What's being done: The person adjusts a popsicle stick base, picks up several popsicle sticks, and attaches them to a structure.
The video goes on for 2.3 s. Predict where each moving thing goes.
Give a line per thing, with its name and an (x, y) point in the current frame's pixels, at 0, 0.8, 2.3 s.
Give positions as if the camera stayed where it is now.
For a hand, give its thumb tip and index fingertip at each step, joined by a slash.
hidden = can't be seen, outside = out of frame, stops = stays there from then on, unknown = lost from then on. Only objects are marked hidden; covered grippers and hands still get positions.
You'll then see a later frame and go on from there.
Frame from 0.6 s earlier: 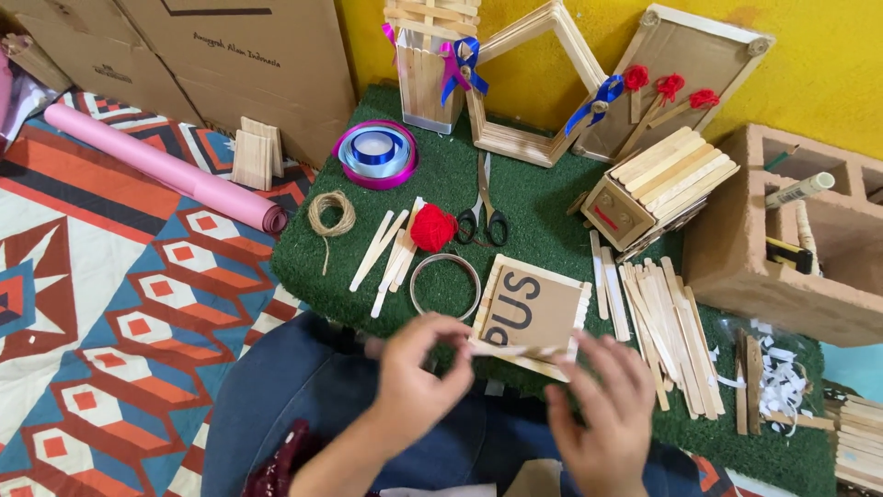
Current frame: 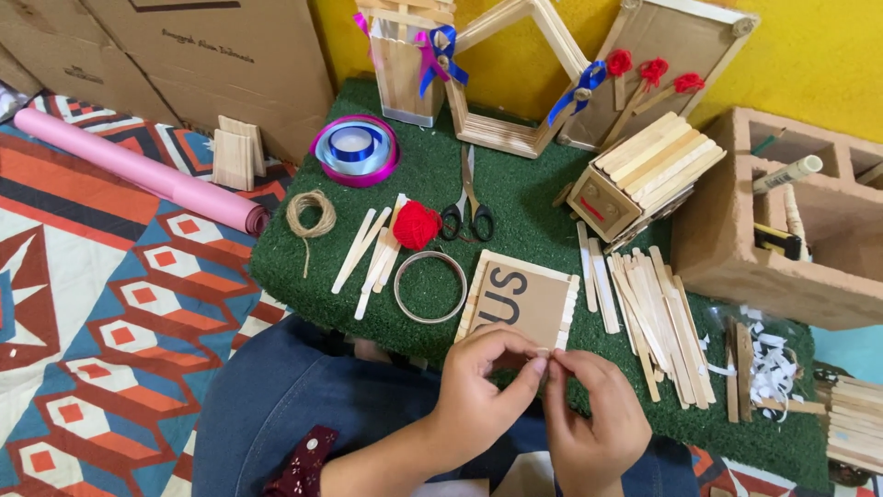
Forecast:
left hand: (543, 361)/(540, 363) (529, 383)/(541, 371) (528, 387)/(539, 372)
right hand: (557, 363)/(558, 355) (540, 379)/(545, 366) (544, 375)/(548, 361)

